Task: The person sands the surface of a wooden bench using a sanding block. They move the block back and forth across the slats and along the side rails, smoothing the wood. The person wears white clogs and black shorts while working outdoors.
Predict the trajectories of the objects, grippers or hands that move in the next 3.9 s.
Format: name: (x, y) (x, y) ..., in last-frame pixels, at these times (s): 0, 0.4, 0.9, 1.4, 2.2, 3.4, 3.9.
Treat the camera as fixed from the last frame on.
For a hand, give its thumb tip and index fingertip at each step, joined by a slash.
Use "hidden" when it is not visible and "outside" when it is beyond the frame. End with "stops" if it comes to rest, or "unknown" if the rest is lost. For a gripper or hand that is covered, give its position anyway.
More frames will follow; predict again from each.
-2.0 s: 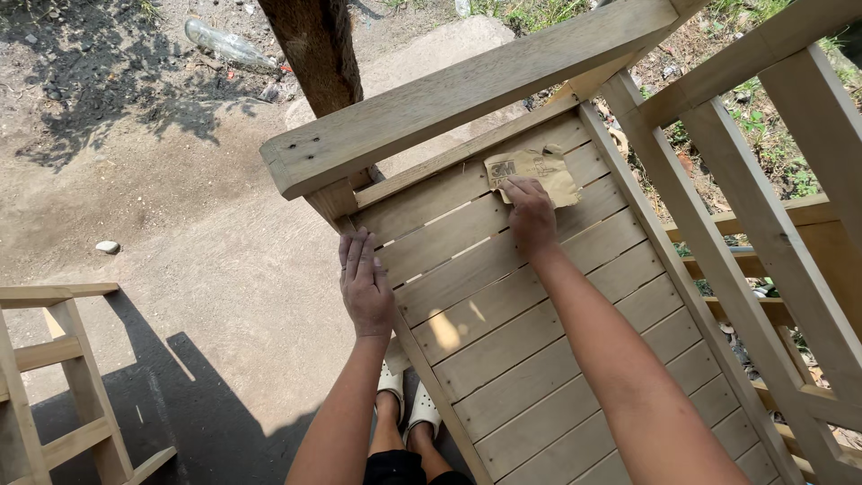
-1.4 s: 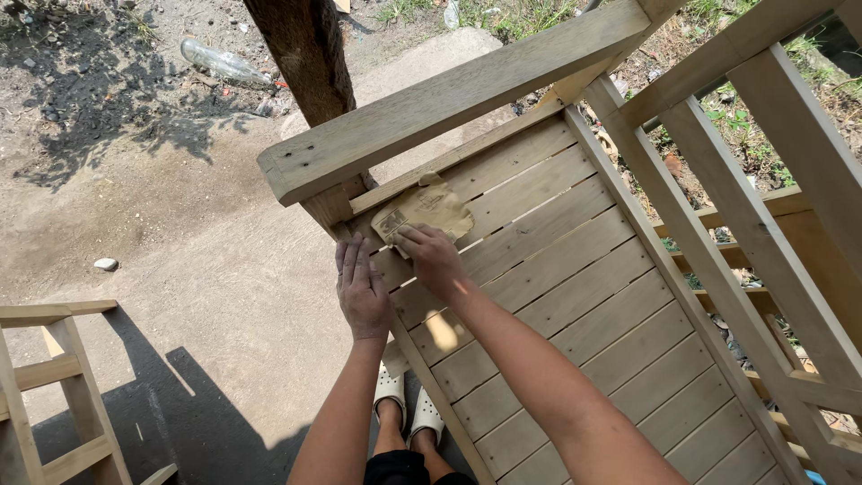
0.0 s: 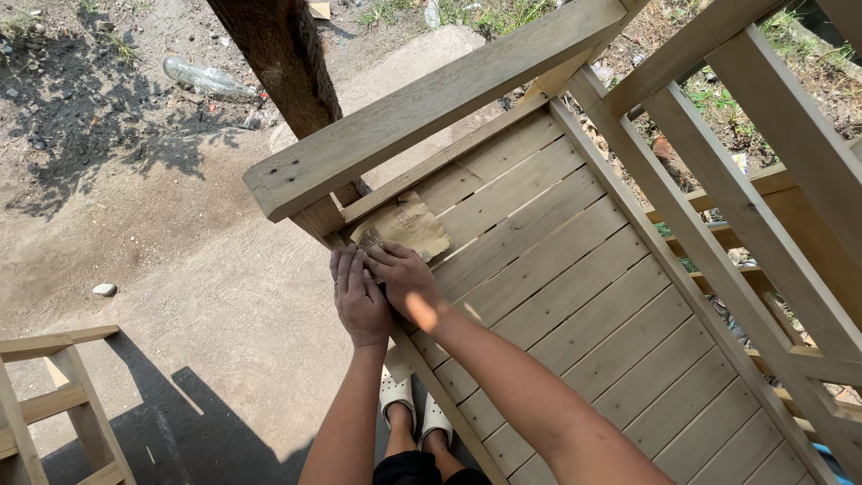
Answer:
tan and black sandpaper sheet: (401, 230) (519, 185) (505, 209) (511, 207) (517, 206) (498, 223) (527, 229)
left hand: (365, 270)/(363, 249) (371, 270)/(369, 249) (375, 268)/(377, 250) stops
right hand: (381, 267)/(369, 254) (493, 206)/(486, 178) (465, 231)/(459, 208) (467, 226)/(467, 200) (474, 223)/(468, 207) (472, 249)/(470, 232) (478, 243)/(481, 225)

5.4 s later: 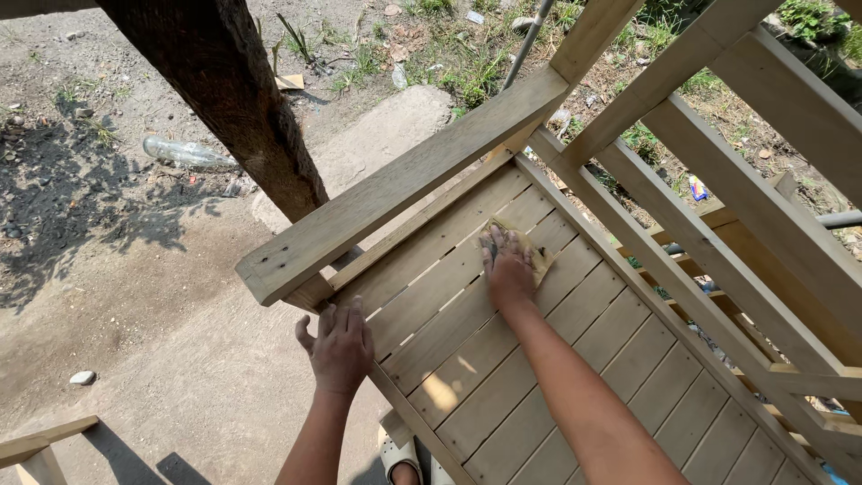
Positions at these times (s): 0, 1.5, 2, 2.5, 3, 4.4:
tan and black sandpaper sheet: (517, 251) (408, 279) (443, 243) (417, 252) (400, 262) (404, 266)
left hand: (366, 327)/(362, 303) (359, 294)/(363, 278) (362, 295)/(365, 280) (363, 295)/(361, 274) (331, 303)/(320, 300) (333, 300)/(322, 298)
right hand: (478, 253)/(482, 229) (381, 304)/(377, 277) (400, 255)/(426, 219) (399, 276)/(395, 254) (390, 285)/(379, 263) (395, 294)/(392, 265)

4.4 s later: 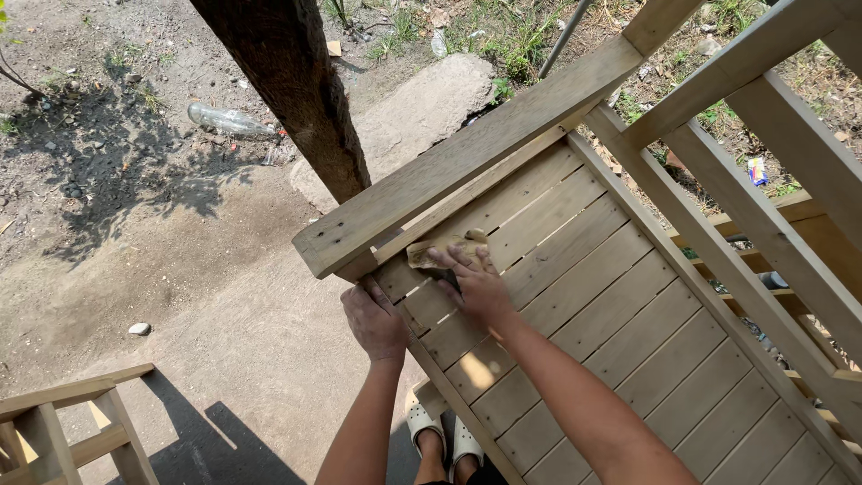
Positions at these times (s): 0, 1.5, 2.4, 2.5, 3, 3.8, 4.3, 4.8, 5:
tan and black sandpaper sheet: (448, 255) (508, 225) (477, 236) (522, 210) (487, 268) (471, 227) (473, 227) (502, 223) (510, 204)
left hand: (377, 286)/(365, 283) (381, 292)/(368, 286) (378, 292)/(365, 288) (377, 293)/(362, 288) (471, 277)/(478, 252) (490, 242)/(494, 219) (489, 240)/(493, 221) (518, 240)/(524, 223) (523, 222)/(523, 210)
right hand: (439, 283)/(436, 253) (489, 243)/(494, 213) (467, 262)/(462, 239) (509, 223)/(513, 200) (517, 271)/(516, 254) (542, 280)/(569, 252) stops

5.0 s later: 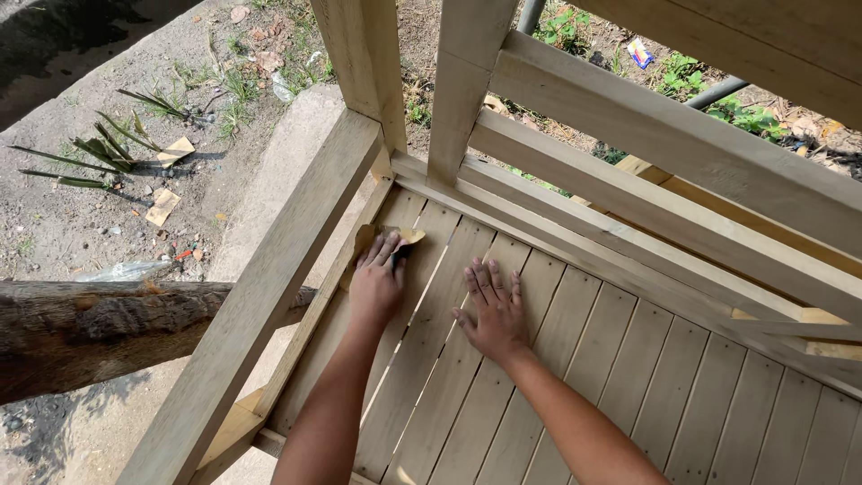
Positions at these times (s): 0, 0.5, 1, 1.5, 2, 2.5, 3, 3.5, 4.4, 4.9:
tan and black sandpaper sheet: (381, 247) (398, 223) (407, 216) (409, 216) (409, 215) (414, 216) (401, 242) (419, 209) (414, 219) (412, 217)
left hand: (404, 259)/(400, 242) (410, 244)/(410, 224) (420, 236)/(420, 213) (425, 231)/(423, 209) (428, 229)/(422, 211) (430, 224)/(426, 206) (424, 251)/(423, 230) (432, 217)/(432, 199) (427, 227)/(424, 211) (427, 223)/(422, 204)

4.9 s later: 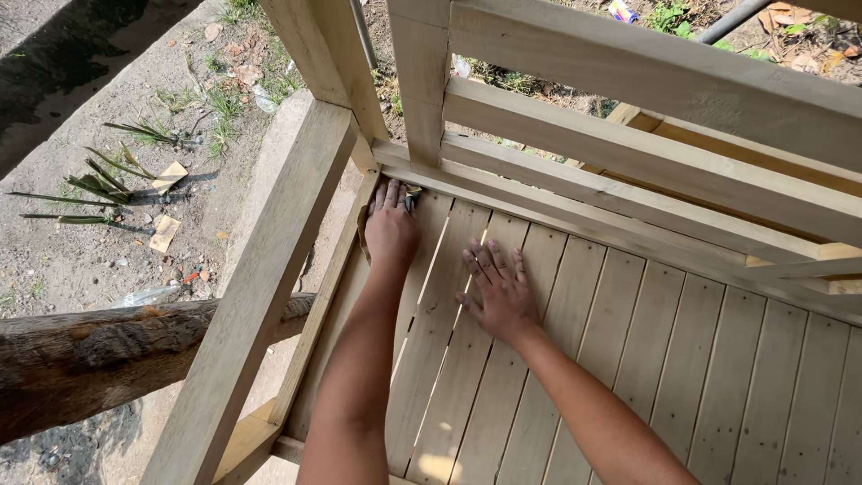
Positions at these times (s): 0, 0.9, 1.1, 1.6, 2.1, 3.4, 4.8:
tan and black sandpaper sheet: (391, 205) (391, 220) (356, 336) (396, 293) (402, 299) (420, 215) (417, 236)
left hand: (407, 209)/(400, 190) (403, 218)/(394, 201) (384, 333)/(376, 307) (425, 294)/(420, 264) (431, 298)/(427, 270) (447, 215)/(441, 194) (440, 237)/(429, 213)
right hand: (458, 296)/(467, 250) (456, 296)/(465, 250) (456, 296)/(465, 249) (455, 293)/(465, 247) (462, 285)/(464, 247) (471, 279)/(467, 249) (478, 271)/(473, 240)

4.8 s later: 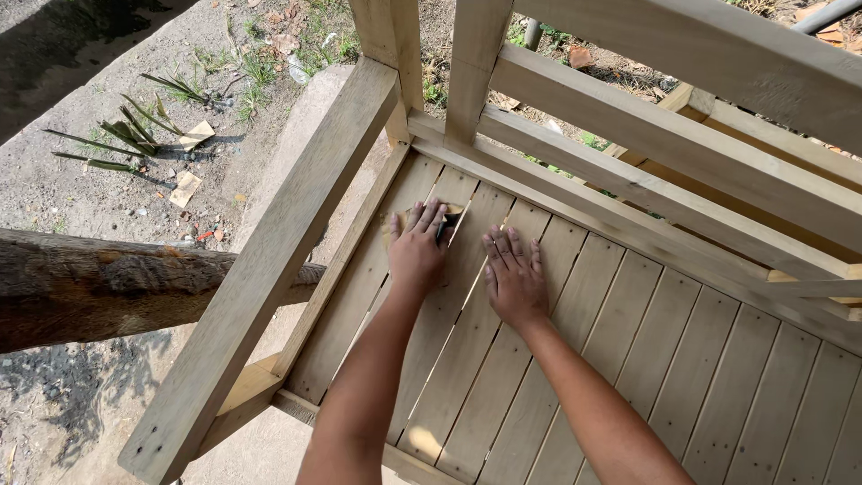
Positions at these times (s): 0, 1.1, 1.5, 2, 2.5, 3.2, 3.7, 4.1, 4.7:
tan and black sandpaper sheet: (428, 222) (426, 217) (450, 332) (479, 335) (483, 285) (511, 213) (500, 235) (516, 210) (517, 213)
left hand: (453, 226)/(444, 200) (443, 224)/(440, 201) (456, 335)/(448, 332) (428, 254)/(414, 231) stops
right hand: (487, 266)/(486, 234) (515, 284)/(513, 251) (498, 363)/(491, 287) (478, 377)/(451, 337) (482, 308)/(454, 281) (489, 246)/(479, 211) (482, 254)/(472, 220) (490, 235)/(484, 204) (487, 248)/(483, 215)

